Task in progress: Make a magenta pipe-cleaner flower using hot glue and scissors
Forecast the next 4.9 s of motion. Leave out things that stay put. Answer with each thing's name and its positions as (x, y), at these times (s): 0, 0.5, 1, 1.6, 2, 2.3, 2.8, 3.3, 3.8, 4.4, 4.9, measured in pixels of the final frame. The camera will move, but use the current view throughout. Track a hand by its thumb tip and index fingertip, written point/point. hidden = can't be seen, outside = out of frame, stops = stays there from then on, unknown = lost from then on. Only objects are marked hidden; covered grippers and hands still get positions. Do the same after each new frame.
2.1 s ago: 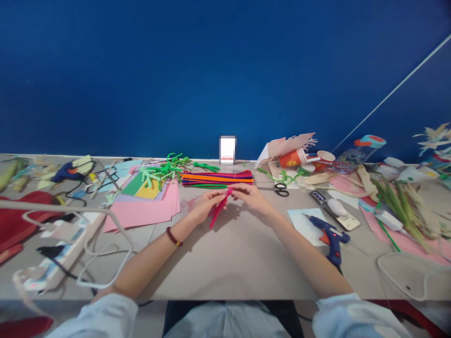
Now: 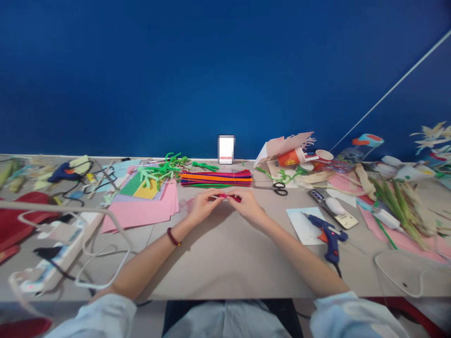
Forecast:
magenta pipe-cleaner flower: (227, 197) (227, 197) (227, 198) (224, 196) (226, 198) (225, 198) (224, 198) (231, 206) (220, 207) (218, 201) (219, 202)
right hand: (228, 197)/(223, 198) (227, 197)/(223, 199) (227, 197)/(222, 200) (229, 197)/(223, 198) (228, 199)/(224, 201) (227, 199)/(223, 201) (225, 199)/(225, 201) (225, 197)/(227, 199) (223, 200)/(225, 200) (229, 194)/(229, 189) (228, 197)/(226, 191)

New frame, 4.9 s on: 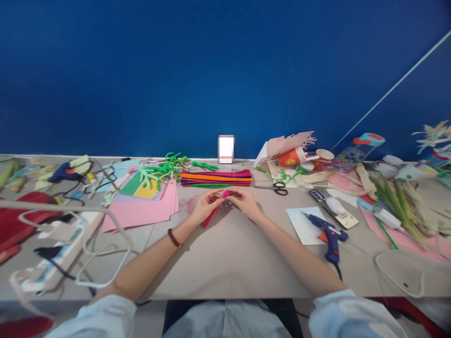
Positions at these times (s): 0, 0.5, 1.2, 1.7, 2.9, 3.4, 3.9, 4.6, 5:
left hand: (224, 200)/(224, 191) (225, 200)/(225, 194) (223, 196)/(223, 195) (226, 200)/(225, 205) (226, 200)/(222, 208) (221, 196)/(222, 206) (223, 198)/(223, 205) stops
right hand: (228, 197)/(225, 191) (228, 197)/(225, 194) (227, 199)/(225, 194) (225, 202)/(220, 198) (225, 203)/(220, 202) (224, 202)/(223, 199) (230, 197)/(225, 193) (226, 198)/(223, 194) (230, 194)/(225, 189)

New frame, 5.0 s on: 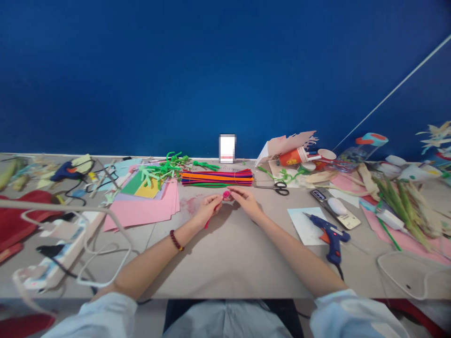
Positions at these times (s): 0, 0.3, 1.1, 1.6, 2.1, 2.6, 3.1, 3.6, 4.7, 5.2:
left hand: (224, 196)/(226, 203) (225, 198)/(225, 207) (221, 195)/(221, 194) (219, 198)/(222, 192) (223, 197)/(223, 194) (222, 200)/(222, 193) (223, 202)/(223, 197) (222, 199)/(224, 192) (225, 203)/(226, 200) (224, 202)/(223, 201)
right hand: (231, 194)/(226, 188) (229, 199)/(225, 190) (225, 197)/(225, 200) (223, 200)/(223, 205) (223, 199)/(223, 203) (224, 198)/(223, 204) (227, 199)/(227, 205) (228, 197)/(228, 203) (228, 200)/(227, 206) (227, 201)/(226, 206)

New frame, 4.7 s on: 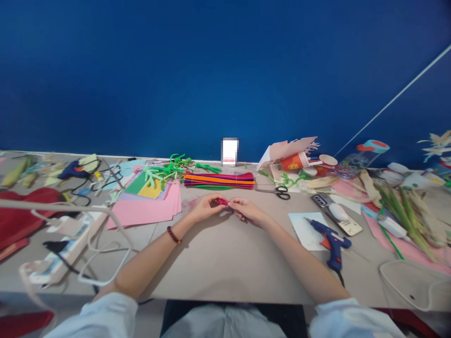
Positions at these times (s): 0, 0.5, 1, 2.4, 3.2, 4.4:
left hand: (226, 205)/(227, 202) (225, 204)/(224, 203) (228, 211)/(227, 210) (222, 200)/(226, 193) (223, 204)/(230, 195) (225, 202)/(227, 190)
right hand: (229, 202)/(228, 208) (228, 203)/(227, 209) (229, 213)/(227, 216) (229, 198)/(226, 202) (232, 198)/(227, 202) (231, 202)/(229, 203)

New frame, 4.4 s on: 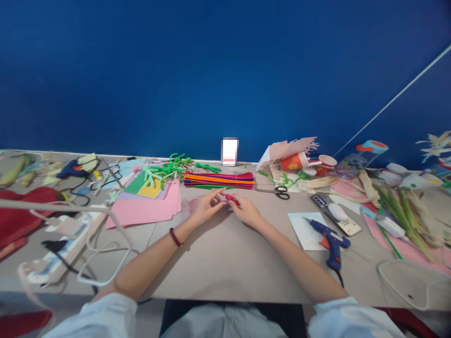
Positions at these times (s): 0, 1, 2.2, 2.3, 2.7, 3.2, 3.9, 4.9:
magenta pipe-cleaner flower: (232, 199) (227, 201) (227, 201) (227, 201) (227, 202) (227, 201) (233, 207) (227, 209)
left hand: (225, 202)/(226, 189) (224, 204)/(227, 201) (222, 204)/(225, 201) (222, 204)/(226, 202) (223, 203)/(225, 202) (223, 202)/(225, 198) (225, 203)/(226, 192) (225, 200)/(227, 201)
right hand: (230, 201)/(228, 203) (226, 205)/(226, 202) (229, 204)/(224, 201) (230, 204)/(224, 202) (230, 204)/(224, 202) (227, 204)/(223, 200) (228, 200)/(229, 207) (222, 204)/(222, 212)

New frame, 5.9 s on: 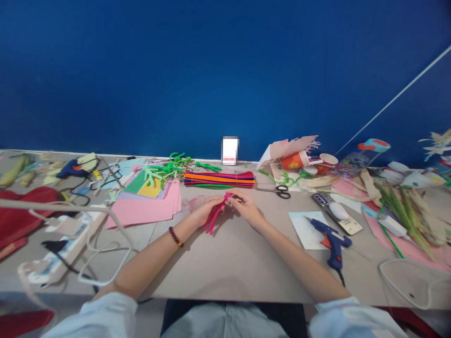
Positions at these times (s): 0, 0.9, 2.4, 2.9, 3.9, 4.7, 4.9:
magenta pipe-cleaner flower: (218, 208) (217, 209) (219, 207) (224, 204) (225, 200) stops
left hand: (225, 199)/(226, 205) (224, 201)/(226, 205) (226, 199)/(226, 203) (223, 196)/(221, 196) (226, 203)/(226, 198) (224, 204)/(227, 200) (225, 204)/(228, 201)
right hand: (229, 198)/(225, 193) (227, 200)/(224, 195) (231, 201)/(225, 191) (227, 200)/(228, 199) (228, 203)/(226, 202) stops

